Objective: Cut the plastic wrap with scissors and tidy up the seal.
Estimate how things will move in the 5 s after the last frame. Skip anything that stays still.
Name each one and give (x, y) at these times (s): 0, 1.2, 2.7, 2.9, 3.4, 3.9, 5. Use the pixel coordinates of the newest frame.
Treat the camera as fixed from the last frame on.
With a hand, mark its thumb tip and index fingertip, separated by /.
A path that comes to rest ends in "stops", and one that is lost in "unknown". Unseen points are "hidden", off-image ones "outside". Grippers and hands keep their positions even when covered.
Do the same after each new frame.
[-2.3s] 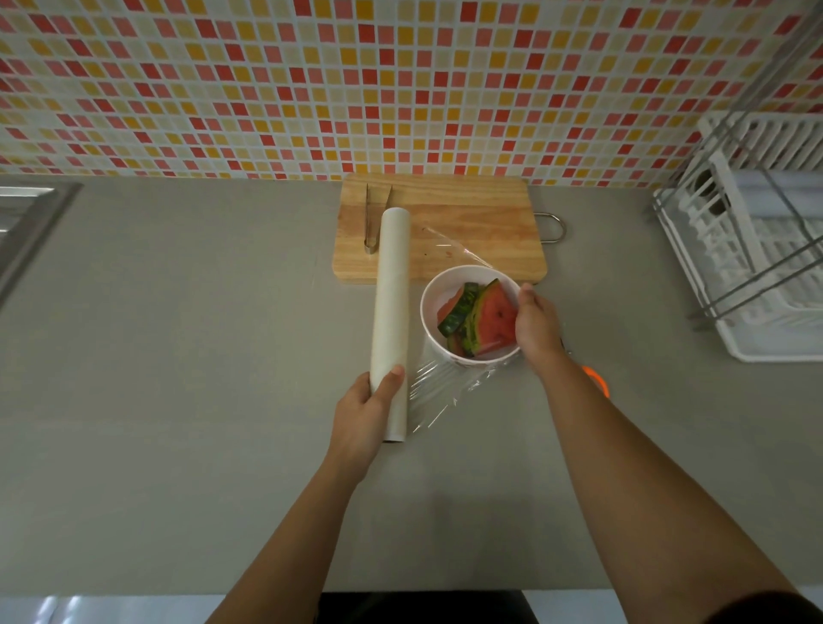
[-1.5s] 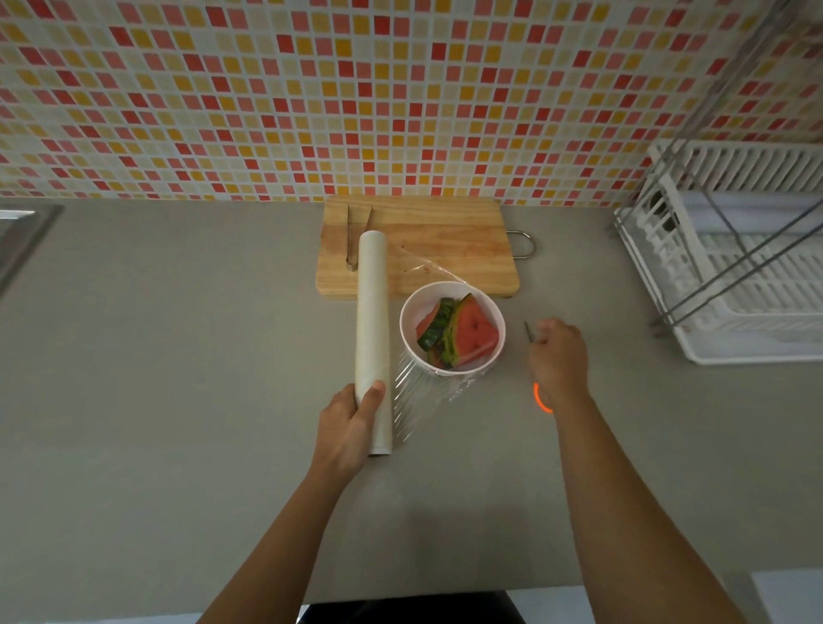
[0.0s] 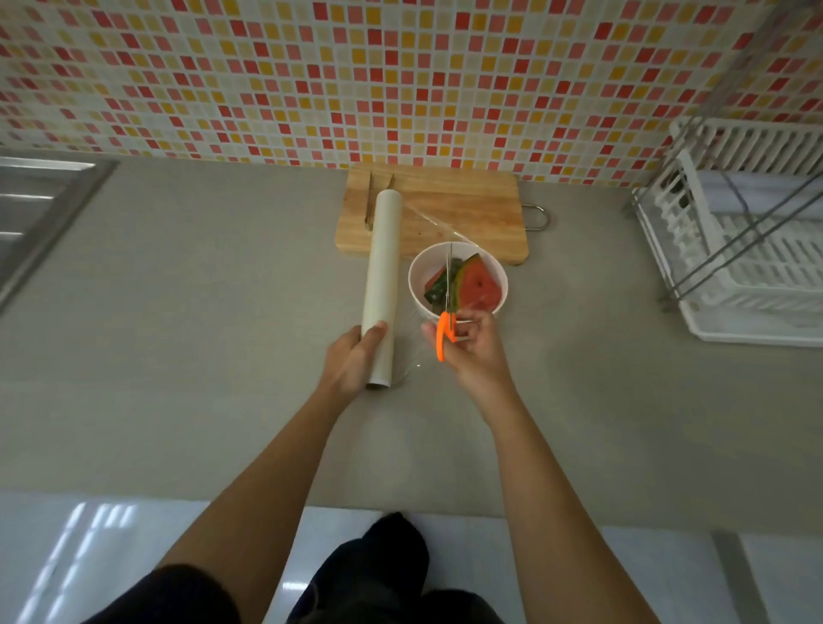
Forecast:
orange-handled scissors: (447, 315) (386, 405) (383, 396) (381, 395) (381, 387) (386, 367) (388, 309)
left hand: (379, 322)/(383, 337) (375, 319)/(382, 339) (373, 313)/(378, 338) (373, 313)/(378, 336) (370, 309)/(374, 332) (364, 305)/(374, 335) (354, 320)/(371, 346)
right hand: (422, 326)/(448, 315) (367, 398)/(375, 417) (359, 388)/(370, 412) (359, 396)/(370, 411) (359, 390)/(370, 403) (367, 367)/(375, 380) (376, 302)/(378, 330)

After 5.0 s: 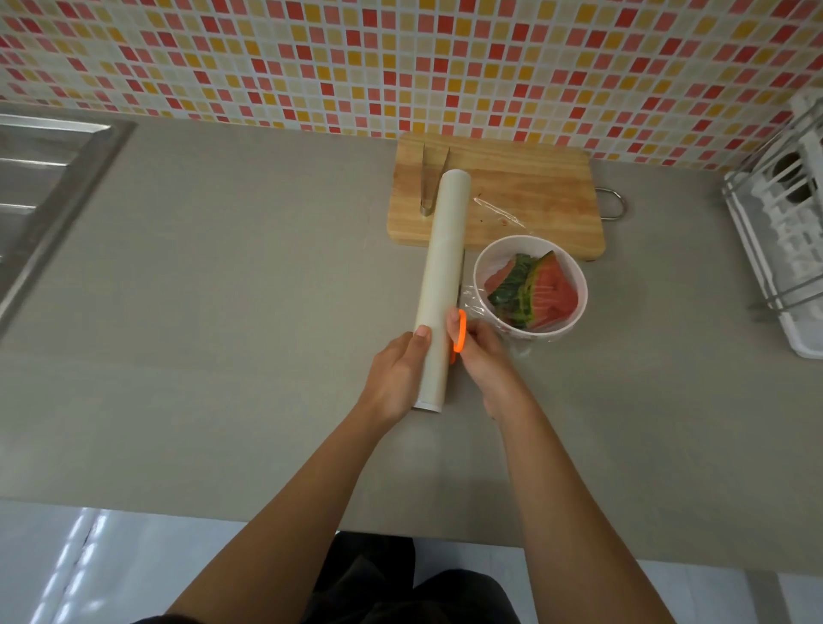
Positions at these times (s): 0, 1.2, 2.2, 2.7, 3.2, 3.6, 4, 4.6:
roll of plastic wrap: (442, 284) (418, 295) (379, 298) (373, 301) (345, 307) (315, 312) (292, 317) (298, 318)
orange-handled scissors: (460, 315) (442, 319) (416, 297) (414, 279) (408, 255) (394, 245) (357, 315) (351, 340)
left hand: (422, 326)/(435, 353) (427, 261)/(427, 272) (386, 263)/(389, 270) (379, 267)/(382, 276) (353, 273)/(359, 279) (320, 281)/(331, 289) (290, 271)/(286, 280) (299, 283)/(283, 287)
right hand: (448, 307)/(449, 339) (424, 314)/(428, 346) (401, 293)/(404, 316) (393, 268)/(393, 296) (396, 246)/(400, 276) (380, 241)/(375, 262) (350, 317)/(365, 325) (341, 346)/(361, 341)

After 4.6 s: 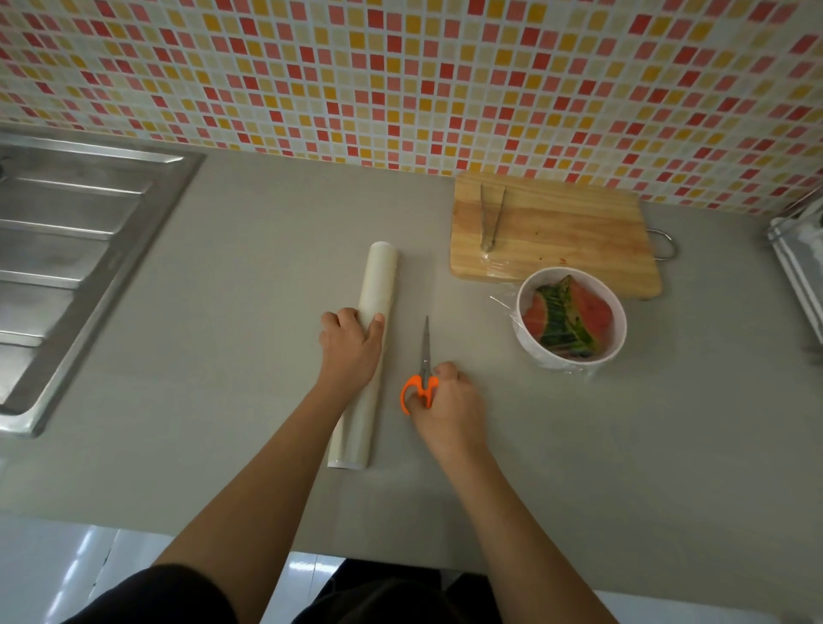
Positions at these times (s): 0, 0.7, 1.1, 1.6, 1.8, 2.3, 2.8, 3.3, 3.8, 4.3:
white bowl of watermelon: (570, 318) (560, 318) (549, 337) (553, 343) (553, 343) (553, 343) (551, 342) (547, 344) stops
left hand: (374, 317)/(354, 319) (488, 315)/(497, 327) (478, 287)/(496, 302) (507, 288)/(508, 312) (503, 284)/(511, 304) (502, 278)/(511, 304) (505, 299)/(519, 309) (503, 310)/(517, 286) (512, 318)/(520, 305) (457, 301)/(455, 296)
right hand: (417, 380)/(434, 375) (633, 263)/(586, 291) (660, 329)/(586, 368) (604, 265)/(566, 296) (608, 283)/(590, 303) (596, 281)/(578, 303) (591, 295)/(577, 307) (605, 318)/(596, 290) (602, 320)/(584, 294) (629, 293)/(607, 306)

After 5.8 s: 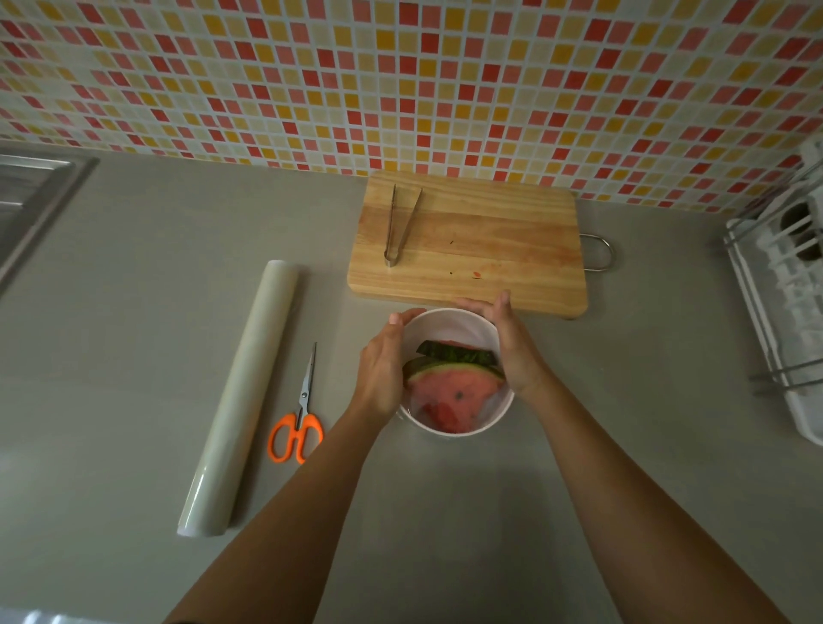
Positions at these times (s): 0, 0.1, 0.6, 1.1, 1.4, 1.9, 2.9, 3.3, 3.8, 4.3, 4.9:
left hand: (391, 312)/(429, 310) (392, 310)/(432, 311) (360, 343)/(376, 318) (367, 372)/(370, 342) (374, 355)/(372, 331) (380, 340)/(391, 319) (418, 300)/(429, 324) (426, 296)/(434, 324) (428, 302)/(442, 320) (421, 299)/(435, 317) (419, 323)/(426, 299)
right hand: (498, 286)/(447, 299) (496, 283)/(449, 299) (548, 306)/(492, 286) (537, 312)/(494, 306) (558, 330)/(495, 340) (536, 370)/(501, 350) (483, 310)/(484, 312) (480, 303)/(466, 327) (483, 307)/(467, 322) (483, 308)/(470, 324) (494, 331)/(487, 309)

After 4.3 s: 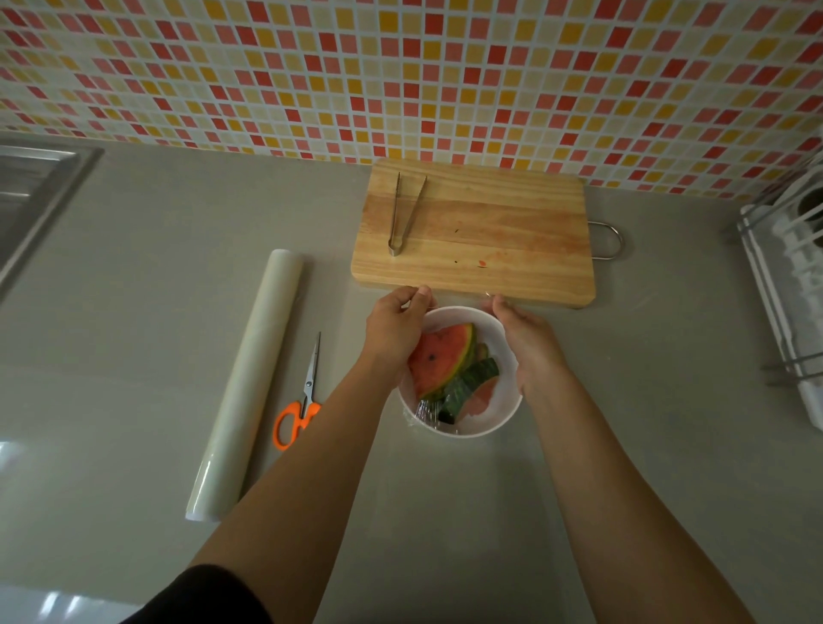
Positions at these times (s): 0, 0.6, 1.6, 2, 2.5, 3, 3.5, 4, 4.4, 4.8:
left hand: (425, 288)/(439, 306) (423, 313)/(430, 288) (410, 309)/(439, 303) (408, 300)/(444, 309) (398, 277)/(434, 284) (435, 281)/(474, 317) (427, 274)/(439, 299) (387, 369)/(419, 346) (378, 338)/(409, 377) (429, 336)/(432, 345)
right hand: (488, 297)/(475, 313) (499, 320)/(492, 299) (528, 342)/(500, 314) (535, 327)/(487, 321) (542, 309)/(500, 288) (515, 296)/(463, 318) (488, 304)/(486, 355) (541, 328)/(490, 339) (527, 332)/(487, 350) (506, 325)/(501, 350)

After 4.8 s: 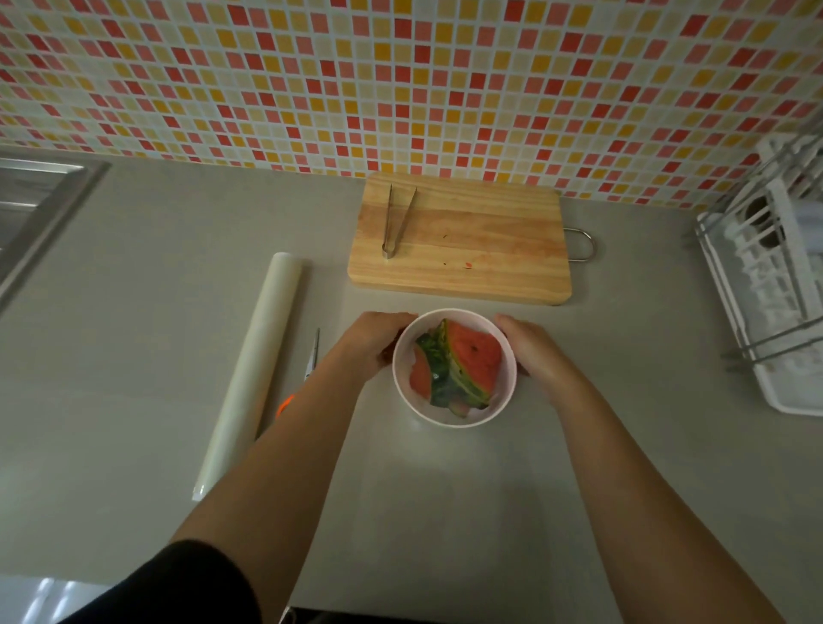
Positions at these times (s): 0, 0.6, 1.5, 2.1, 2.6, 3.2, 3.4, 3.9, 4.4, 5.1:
left hand: (421, 329)/(424, 337) (418, 296)/(425, 318) (420, 286)/(434, 309) (418, 296)/(433, 314) (410, 323)/(426, 300) (402, 327)/(426, 308) (404, 324)/(429, 310) (409, 320)/(438, 317) (408, 321)/(436, 317) (389, 340)/(404, 320)
right hand: (492, 317)/(487, 341) (450, 306)/(459, 316) (457, 301)/(454, 319) (464, 300)/(459, 312) (469, 321)/(464, 300) (527, 303)/(506, 286) (505, 330)/(487, 308) (508, 329)/(504, 306) (511, 327)/(488, 326) (493, 308)/(467, 300)

